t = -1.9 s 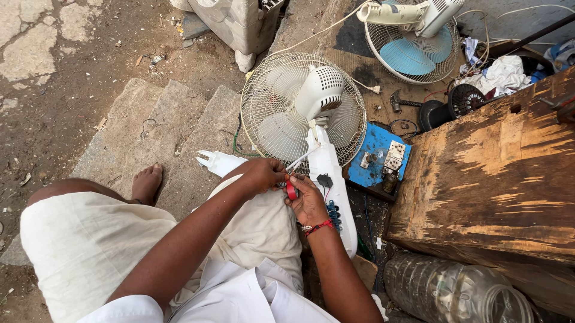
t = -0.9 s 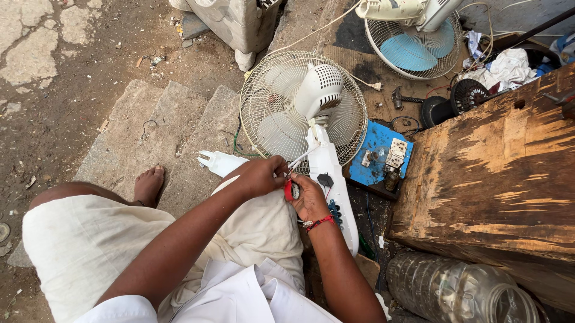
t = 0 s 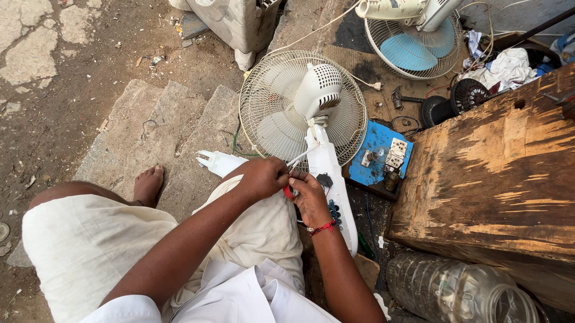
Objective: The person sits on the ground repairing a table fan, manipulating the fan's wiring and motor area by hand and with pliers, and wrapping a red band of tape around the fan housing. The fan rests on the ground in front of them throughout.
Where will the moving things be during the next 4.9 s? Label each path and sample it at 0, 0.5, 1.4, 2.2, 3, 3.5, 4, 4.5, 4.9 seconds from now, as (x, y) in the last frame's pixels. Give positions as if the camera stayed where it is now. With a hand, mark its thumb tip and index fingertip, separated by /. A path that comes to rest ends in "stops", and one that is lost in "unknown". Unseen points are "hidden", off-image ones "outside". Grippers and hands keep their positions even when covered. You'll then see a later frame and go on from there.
red tape roll: (288, 191) (287, 189) (290, 188) (289, 189) (294, 186) (296, 187) (291, 170) (288, 160) (287, 162)
bundle of fan wires: (292, 163) (293, 165) (295, 164) (296, 164) (296, 165) (296, 163) (300, 164) (291, 178) (287, 180)
right hand: (293, 180)/(293, 175) (289, 186)/(286, 177) (294, 185)/(289, 178) (293, 190)/(287, 178) (297, 186)/(291, 178) (303, 182)/(293, 179) (310, 181)/(295, 178) (292, 176)/(293, 172) (289, 180)/(289, 174)

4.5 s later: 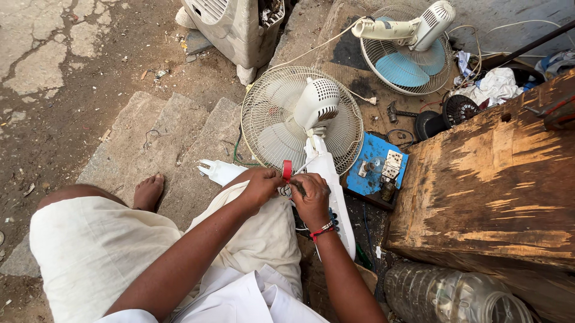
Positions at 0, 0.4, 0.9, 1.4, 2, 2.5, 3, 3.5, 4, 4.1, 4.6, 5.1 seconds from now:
red tape roll: (287, 170) (287, 171) (289, 173) (288, 171) (288, 177) (287, 184) (291, 194) (295, 207) (296, 212) stops
bundle of fan wires: (290, 187) (287, 188) (292, 184) (294, 181) (297, 173) (298, 173) (298, 178) stops
left hand: (283, 180)/(283, 185) (281, 181)/(283, 186) (287, 184)/(284, 181) (283, 174)/(279, 174) (280, 173)/(280, 177) (281, 177)/(279, 179) (287, 188)/(288, 190) (287, 194)/(289, 194) (289, 199)/(289, 194) stops
right hand: (291, 184)/(293, 180) (289, 188)/(289, 182) (292, 183)/(293, 176) (299, 175)/(299, 171) (287, 187)/(297, 177) (283, 191)/(291, 181) (284, 201)/(296, 203) (293, 199)/(292, 197) (294, 200)/(293, 199) (293, 201)/(292, 201) (296, 204)/(292, 200) (303, 201)/(298, 199)

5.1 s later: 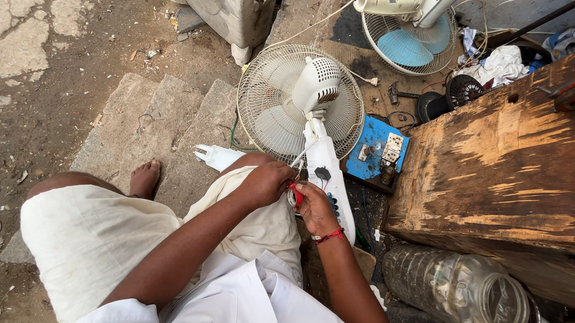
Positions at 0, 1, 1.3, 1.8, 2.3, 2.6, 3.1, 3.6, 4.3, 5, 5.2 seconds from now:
red tape roll: (296, 196) (290, 162) (290, 159) (287, 158) (288, 156) (289, 159) (287, 171) (292, 190) (293, 198) (298, 200) (299, 200)
left hand: (289, 184)/(290, 179) (287, 173)/(287, 174) (285, 172)/(284, 175) (288, 173)/(285, 169) (284, 163)/(281, 162) (284, 159)/(281, 159) (285, 167)/(284, 167) (289, 181)/(289, 180) (288, 189)/(287, 185) (289, 188)/(284, 184) (292, 185)/(292, 184)
right hand: (302, 185)/(297, 183) (293, 177)/(294, 173) (293, 178)/(293, 171) (294, 173)/(295, 167) (292, 175)/(292, 171) (291, 172)/(298, 164) (287, 179)/(293, 177) (291, 185)/(293, 182) (295, 194)/(290, 190) (291, 199)/(290, 192) (301, 195)/(298, 191)

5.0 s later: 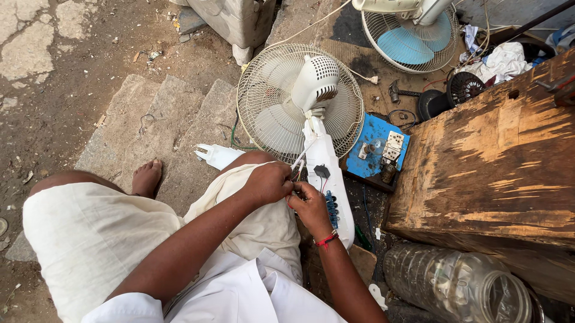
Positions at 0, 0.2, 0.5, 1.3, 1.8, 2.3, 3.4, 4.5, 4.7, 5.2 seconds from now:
red tape roll: (297, 198) (298, 199) (302, 196) (297, 199) (295, 192) (292, 193) (294, 191) (318, 176) (319, 176) (321, 171)
orange-handled scissors: hidden hidden hidden hidden hidden (306, 289) (303, 294) (295, 208) (293, 206) (294, 203)
left hand: (288, 186)/(284, 182) (292, 184)/(291, 183) (292, 188)/(292, 184) (290, 189)/(291, 184) (288, 184)/(288, 182) (283, 184)/(282, 183) (286, 182)/(283, 184) (304, 168)/(303, 168) (305, 167)/(305, 168) (307, 164)/(306, 166)
right hand: (290, 198)/(289, 191) (301, 193)/(297, 189) (303, 190)/(299, 185) (299, 195)/(295, 191) (300, 194)/(298, 185) (306, 207)/(309, 196) (300, 303)/(300, 291) (292, 212)/(291, 200) (288, 210)/(287, 200) (289, 207)/(287, 197)

